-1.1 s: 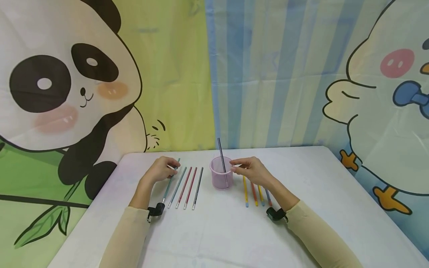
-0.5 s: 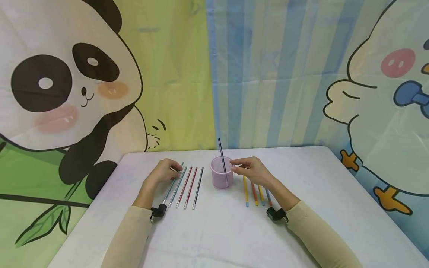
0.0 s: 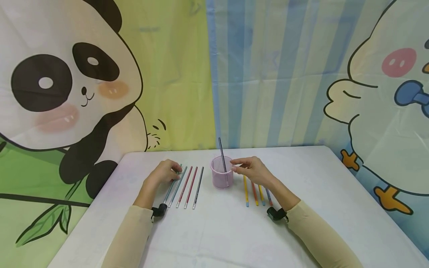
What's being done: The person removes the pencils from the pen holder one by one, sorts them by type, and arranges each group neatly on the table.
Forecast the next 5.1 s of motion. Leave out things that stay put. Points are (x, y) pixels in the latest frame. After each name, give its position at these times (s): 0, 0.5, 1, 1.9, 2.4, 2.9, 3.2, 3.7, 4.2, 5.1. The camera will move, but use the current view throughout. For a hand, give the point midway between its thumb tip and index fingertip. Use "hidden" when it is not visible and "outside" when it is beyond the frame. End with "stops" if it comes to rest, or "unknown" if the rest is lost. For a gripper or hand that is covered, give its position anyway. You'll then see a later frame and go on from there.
black striped pencil: (223, 159) (223, 159) (223, 159) (223, 159) (223, 159) (223, 160) (223, 160) (222, 156) (218, 149) (189, 146)
left hand: (178, 175) (178, 176) (177, 167) (211, 145) (221, 147) (222, 148) (222, 148) (221, 144) (214, 135) (187, 133)

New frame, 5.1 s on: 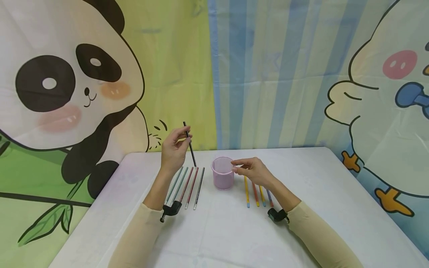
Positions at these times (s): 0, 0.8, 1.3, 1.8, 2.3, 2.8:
black striped pencil: (190, 147) (176, 156) (167, 165) (165, 173) (166, 179) (166, 183)
left hand: (189, 133) (178, 142) (170, 150) (170, 159) (172, 166) (172, 171)

